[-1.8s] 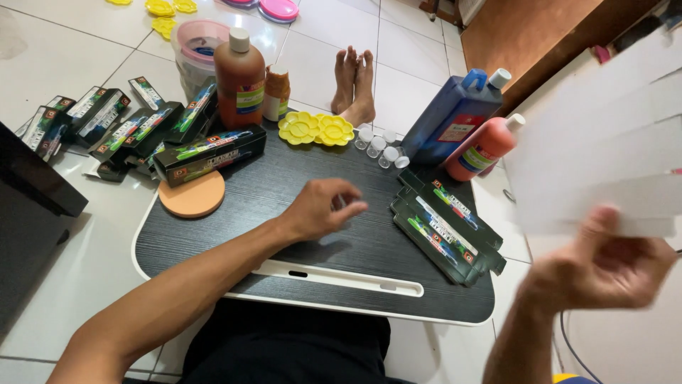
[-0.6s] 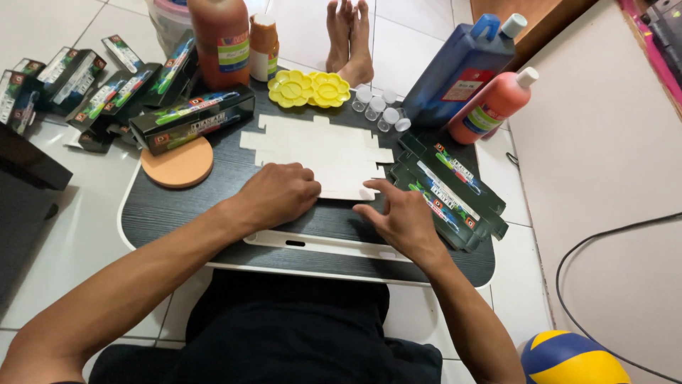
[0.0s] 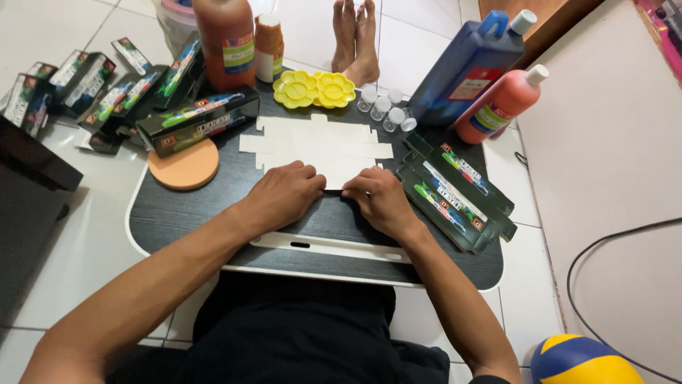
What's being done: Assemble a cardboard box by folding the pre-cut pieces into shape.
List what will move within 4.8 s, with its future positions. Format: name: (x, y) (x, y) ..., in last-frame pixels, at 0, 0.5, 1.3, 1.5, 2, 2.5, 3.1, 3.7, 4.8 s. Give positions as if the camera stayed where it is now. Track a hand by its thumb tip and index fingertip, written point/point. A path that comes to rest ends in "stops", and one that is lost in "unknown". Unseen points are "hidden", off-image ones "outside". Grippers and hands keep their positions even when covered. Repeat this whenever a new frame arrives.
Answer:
flat die-cut cardboard box blank, white inside with dark printed outside: (318, 153) (322, 155) (322, 156) (325, 157) (323, 155) (323, 156) (322, 158) (323, 163) (322, 170)
left hand: (319, 192)/(317, 189) (307, 192)/(302, 174) (287, 198)/(283, 175) (287, 199)/(283, 172) (327, 197)/(331, 185) (335, 182)/(327, 186) (323, 182)/(312, 185) (324, 203)/(315, 187) (304, 196)/(307, 170)
right hand: (342, 190)/(343, 191) (343, 192)/(351, 186) (360, 197)/(364, 181) (360, 197)/(363, 181) (360, 190)/(358, 185) (352, 182)/(350, 182) (352, 193)/(355, 186) (359, 196)/(363, 192) (347, 188)/(351, 171)

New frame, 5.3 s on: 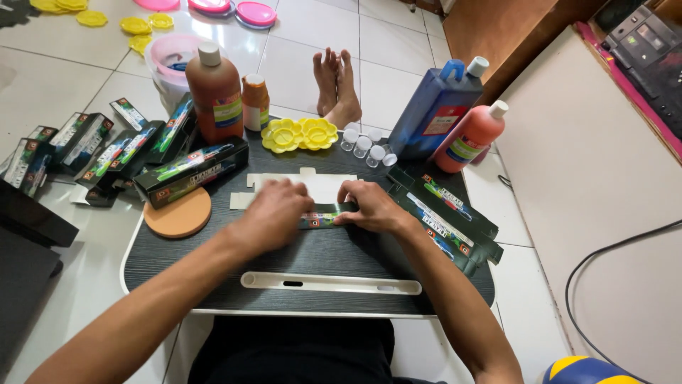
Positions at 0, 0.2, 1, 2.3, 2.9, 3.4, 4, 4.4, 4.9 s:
left hand: (299, 224)/(306, 214) (318, 232)/(320, 221) (323, 210)/(319, 216) (300, 209)/(287, 212) (310, 237)/(316, 200) (313, 226)/(317, 189) (309, 215)/(315, 175) (319, 219)/(329, 202) (327, 215)/(325, 208)
right hand: (335, 222)/(339, 201) (335, 221)/(339, 201) (336, 208)/(342, 215) (353, 207)/(358, 212) (345, 227)/(347, 181) (342, 215)/(349, 177) (337, 203)/(346, 176) (339, 198)/(350, 182) (336, 213)/(338, 210)

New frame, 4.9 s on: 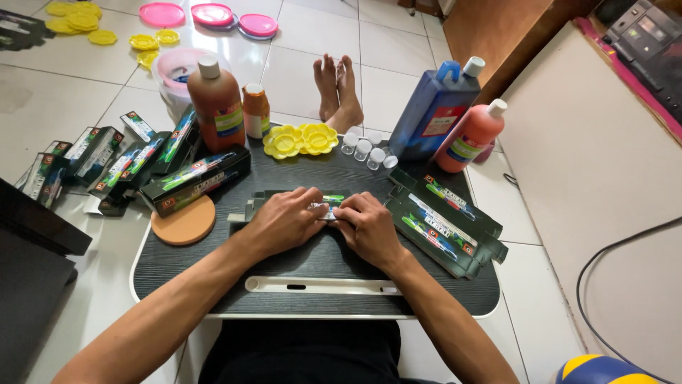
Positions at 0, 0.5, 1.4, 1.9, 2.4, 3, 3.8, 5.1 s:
flat die-cut cardboard box blank, white inside with dark printed outside: (309, 209) (314, 203) (317, 201) (312, 200) (314, 198) (306, 187) (359, 187) (311, 201)
left hand: (324, 221)/(322, 214) (330, 215)/(319, 219) (311, 206)/(305, 211) (305, 206)/(293, 204) (298, 198)/(285, 204) (298, 181)/(288, 168) (315, 194)/(324, 186) (297, 179)/(300, 171)
right hand: (333, 218)/(335, 216) (337, 210)/(342, 219) (341, 206)/(347, 214) (353, 200)/(354, 207) (355, 199)/(354, 203) (363, 195)/(364, 198) (370, 210)/(421, 153) (370, 217)/(366, 164)

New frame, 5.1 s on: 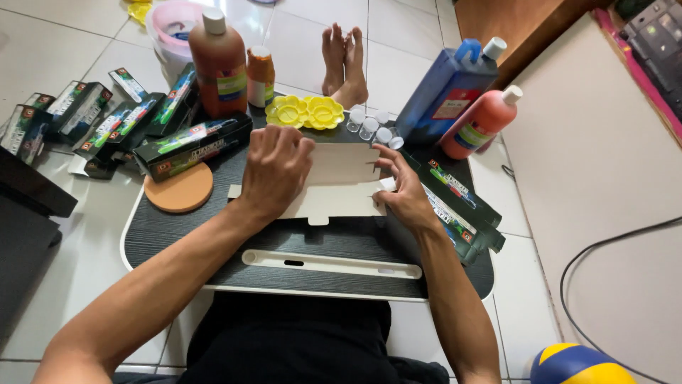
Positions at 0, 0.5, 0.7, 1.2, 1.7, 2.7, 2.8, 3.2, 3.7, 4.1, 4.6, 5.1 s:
flat die-cut cardboard box blank, white inside with dark printed outside: (318, 181) (321, 186) (319, 180) (316, 173) (321, 176) (317, 170) stops
left hand: (304, 157)/(308, 149) (323, 225)/(323, 193) (322, 224)/(332, 187) (324, 216)/(320, 188) (311, 207)/(303, 203) (316, 196)/(313, 184) (318, 192)/(314, 184) (322, 185)/(316, 189) (309, 177)/(302, 180) (302, 173)/(292, 177) (298, 171)/(289, 174) (321, 176)/(314, 183)
right hand: (376, 201)/(376, 146) (368, 193)/(378, 147) (363, 190)/(388, 142) (335, 211)/(335, 195) (338, 207)/(339, 202) (334, 192)/(337, 183) (336, 187)/(337, 185) (343, 182)/(343, 187) (346, 178)/(349, 181) stops

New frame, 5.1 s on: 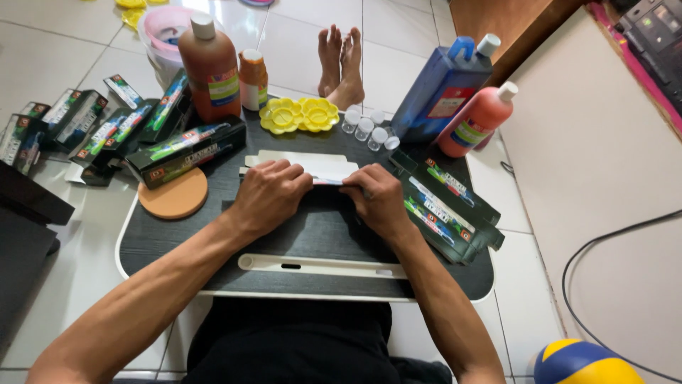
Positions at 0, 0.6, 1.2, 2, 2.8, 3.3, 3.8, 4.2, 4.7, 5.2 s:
flat die-cut cardboard box blank, white inside with dark printed outside: (307, 170) (307, 172) (308, 171) (306, 183) (304, 164) (306, 158) (322, 150) (317, 180) (321, 184) (326, 192)
left hand: (311, 179)/(305, 187) (313, 175)/(301, 185) (312, 183)/(306, 190) (325, 199)/(321, 169) (321, 193)/(316, 193) (318, 192)/(311, 191) (332, 189)/(324, 169) (315, 149)/(304, 117) (302, 153)/(291, 129) (294, 142)/(303, 132)
right hand: (340, 184)/(342, 184) (352, 178)/(350, 177) (353, 178)/(350, 179) (336, 196)/(342, 168) (341, 188)/(342, 188) (345, 184)/(346, 186) (361, 175)/(358, 178) (365, 179)/(365, 179) (343, 169)/(357, 143) (343, 173)/(345, 166)

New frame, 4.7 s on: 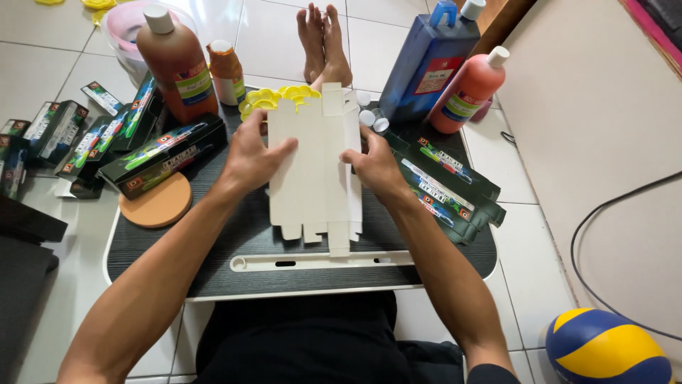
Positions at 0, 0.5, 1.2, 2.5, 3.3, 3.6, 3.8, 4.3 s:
flat die-cut cardboard box blank, white inside with dark printed outside: (314, 169) (320, 177) (325, 177) (319, 183) (322, 194) (326, 194) (325, 197) (325, 211)
left hand: (291, 138)/(278, 114) (282, 128)/(290, 116) (289, 129)/(288, 120) (291, 144)/(288, 118) (302, 158)/(300, 147) (306, 161)/(304, 146) (304, 161)/(301, 142) (309, 160)/(301, 153)
right hand: (335, 151)/(347, 123) (335, 154)/(336, 148) (338, 150)/(339, 146) (334, 153)/(337, 151) (330, 162)/(330, 158) (333, 162)/(334, 158) (330, 165)/(332, 161) (332, 167)/(328, 161)

